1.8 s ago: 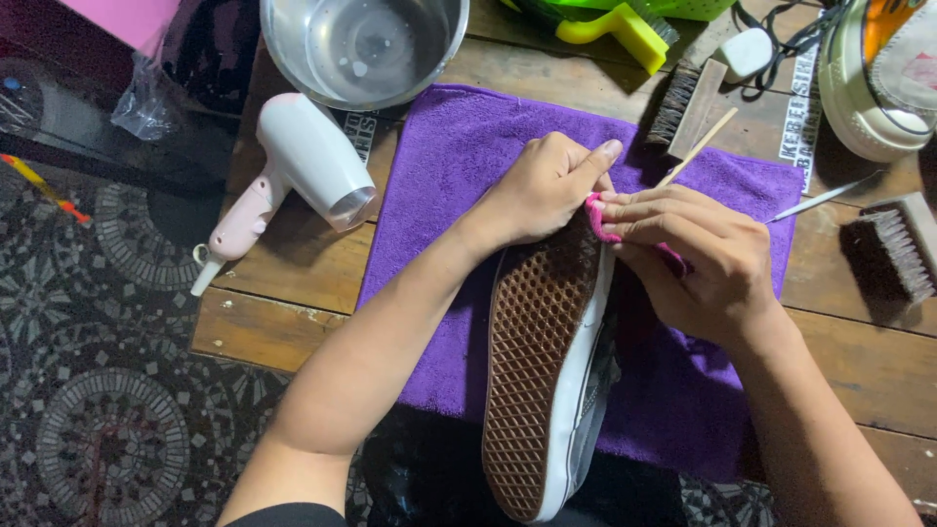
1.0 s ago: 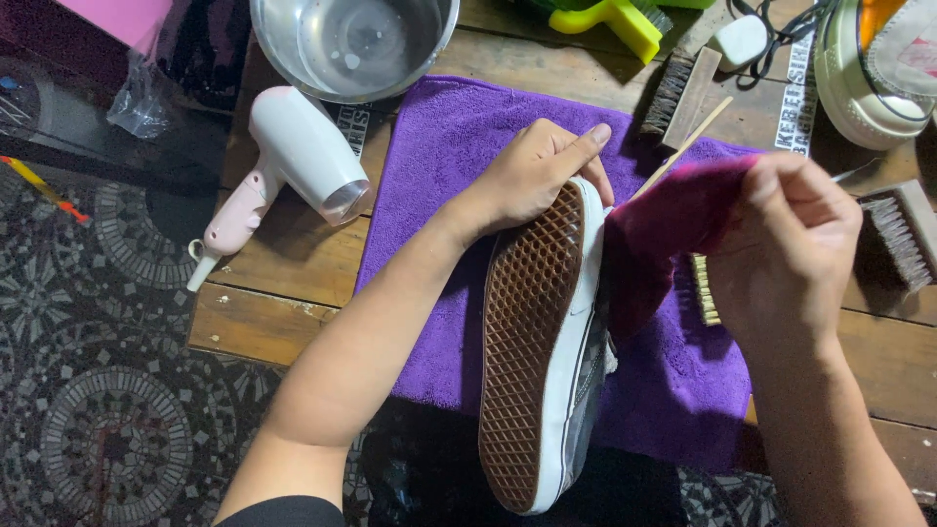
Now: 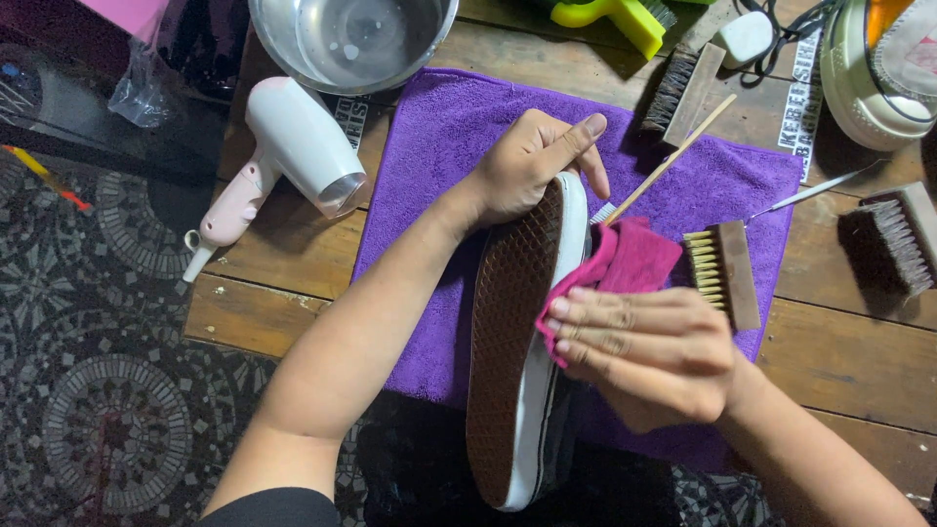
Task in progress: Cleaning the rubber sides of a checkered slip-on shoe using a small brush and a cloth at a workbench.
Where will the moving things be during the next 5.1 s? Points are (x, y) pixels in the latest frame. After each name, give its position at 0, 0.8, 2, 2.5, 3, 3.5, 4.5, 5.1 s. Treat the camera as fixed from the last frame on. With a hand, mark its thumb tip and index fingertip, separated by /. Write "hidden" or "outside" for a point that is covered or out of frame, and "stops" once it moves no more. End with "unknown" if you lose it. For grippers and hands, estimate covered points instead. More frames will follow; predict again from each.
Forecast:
checkered slip-on shoe: (527, 344) (518, 338) (499, 337) (441, 321) (469, 334) (477, 324) (541, 218) (531, 215)
magenta cleaning cloth: (618, 271) (599, 293) (624, 263) (624, 271) (642, 263) (660, 246) (728, 239) (728, 239)
left hand: (605, 125)/(610, 195) (604, 120)/(601, 195) (531, 60)/(586, 172) (481, 28)/(520, 162) (563, 180)/(573, 189) (463, 306)/(453, 328) (553, 310)/(534, 310) (490, 346)/(500, 332)
right hand: (579, 373)/(556, 346) (571, 421)/(526, 385) (717, 198)/(703, 202) (717, 168)/(704, 173) (761, 136)/(751, 141) (797, 114)/(786, 119) (587, 386)/(624, 324) (564, 390)/(617, 334)

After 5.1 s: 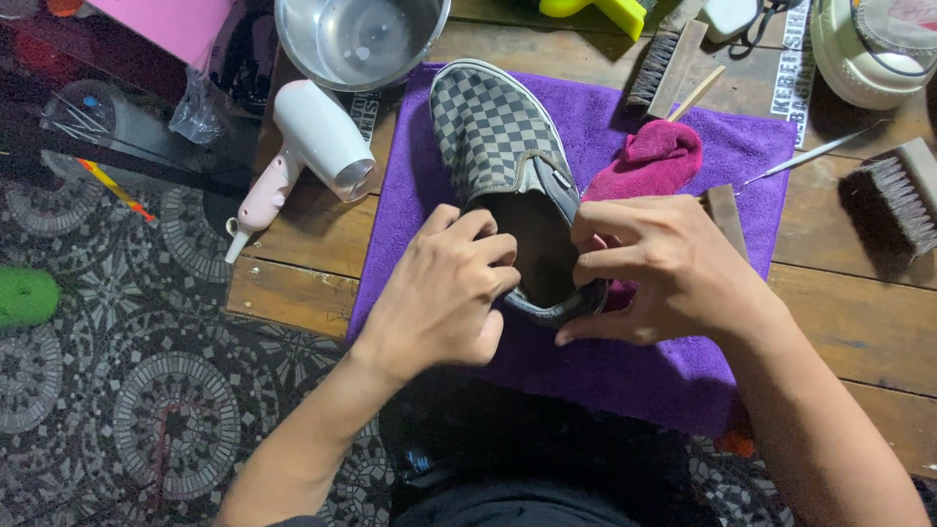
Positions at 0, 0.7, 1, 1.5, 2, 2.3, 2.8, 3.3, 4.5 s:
checkered slip-on shoe: (515, 183) (520, 184) (525, 177) (526, 169) (533, 164) (507, 195) (511, 202) (550, 179) (542, 197)
magenta cleaning cloth: (644, 173) (644, 173) (644, 173) (644, 173) (644, 173) (644, 173) (644, 173) (644, 173) (598, 218)
left hand: (485, 307)/(495, 295) (537, 260)/(517, 266) (559, 265)/(563, 259) (552, 257)/(556, 238) (553, 246)/(552, 244) (482, 215)/(505, 112) (500, 187)/(521, 103) (528, 125)/(587, 84) (590, 149)/(612, 90)
right hand: (546, 340)/(594, 287) (578, 335)/(591, 275) (584, 324)/(606, 259) (575, 318)/(619, 265) (573, 324)/(609, 269) (516, 360)/(572, 306) (661, 158)/(678, 167) (670, 157)/(730, 170) (640, 178)/(662, 145)

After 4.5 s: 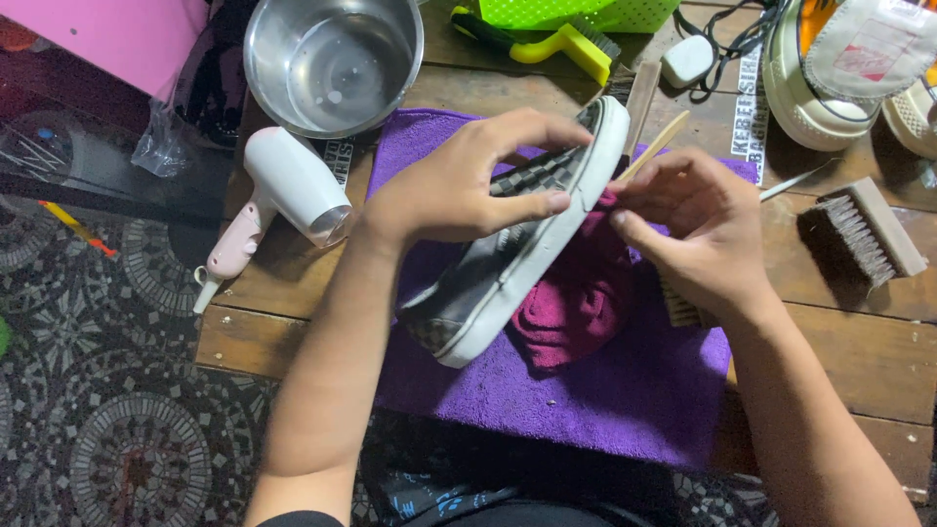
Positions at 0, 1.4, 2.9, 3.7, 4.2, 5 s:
checkered slip-on shoe: (520, 249) (490, 231) (490, 224) (489, 228) (493, 228) (495, 233)
magenta cleaning cloth: (578, 290) (460, 155) (465, 170) (463, 187) (473, 200) (493, 209)
left hand: (565, 202)/(583, 146) (530, 141)/(523, 158) (529, 136)/(547, 145) (530, 144)/(543, 150) (535, 148)/(537, 155) (532, 146)/(534, 155)
right hand: (613, 223)/(632, 192) (540, 145)/(533, 136) (519, 171)/(541, 187) (510, 188)/(525, 184) (526, 185)/(549, 212) (560, 135)/(580, 144)

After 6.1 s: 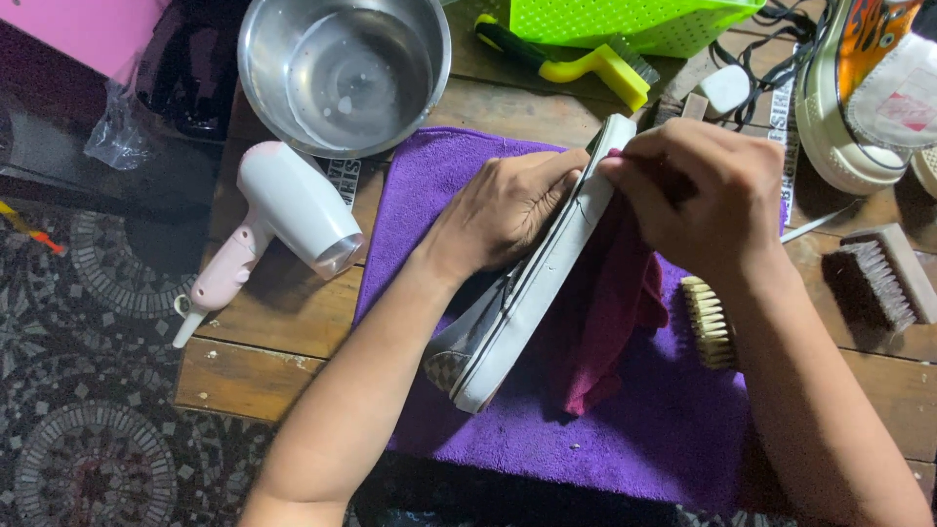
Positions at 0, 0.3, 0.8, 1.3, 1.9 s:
magenta cleaning cloth: (615, 293) (616, 292) (600, 290) (600, 309) (594, 306)
left hand: (585, 185)/(585, 183) (583, 186)/(575, 187) (579, 182)/(572, 195) stops
right hand: (600, 165)/(627, 179) (616, 147)/(643, 168) (616, 193)/(625, 178) (618, 227)/(619, 227) (632, 221)/(607, 211)

